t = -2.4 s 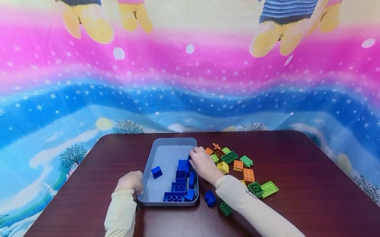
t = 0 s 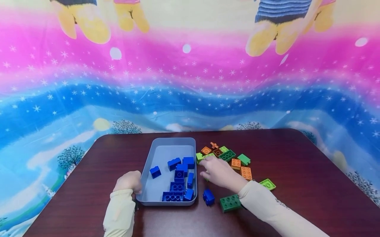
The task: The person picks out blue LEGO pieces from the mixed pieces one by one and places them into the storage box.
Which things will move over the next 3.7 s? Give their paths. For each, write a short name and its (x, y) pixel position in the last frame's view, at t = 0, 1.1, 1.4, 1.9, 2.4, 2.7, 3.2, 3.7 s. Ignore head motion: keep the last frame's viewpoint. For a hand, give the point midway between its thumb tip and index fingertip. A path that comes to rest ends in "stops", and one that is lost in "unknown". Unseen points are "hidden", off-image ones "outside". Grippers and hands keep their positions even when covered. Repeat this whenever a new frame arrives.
small rounded blue LEGO brick: (208, 197) (207, 193) (208, 194) (207, 183) (192, 157) (184, 152) (186, 158) hidden
right hand: (202, 171) (207, 195) (208, 199) (207, 186) (191, 158) (185, 153) (185, 153) (185, 158)

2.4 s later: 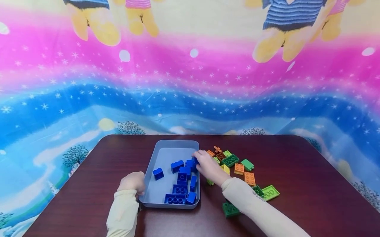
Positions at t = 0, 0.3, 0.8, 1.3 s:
small rounded blue LEGO brick: (196, 160) (188, 155) (189, 161) hidden
right hand: (195, 161) (189, 156) (189, 156) (188, 161)

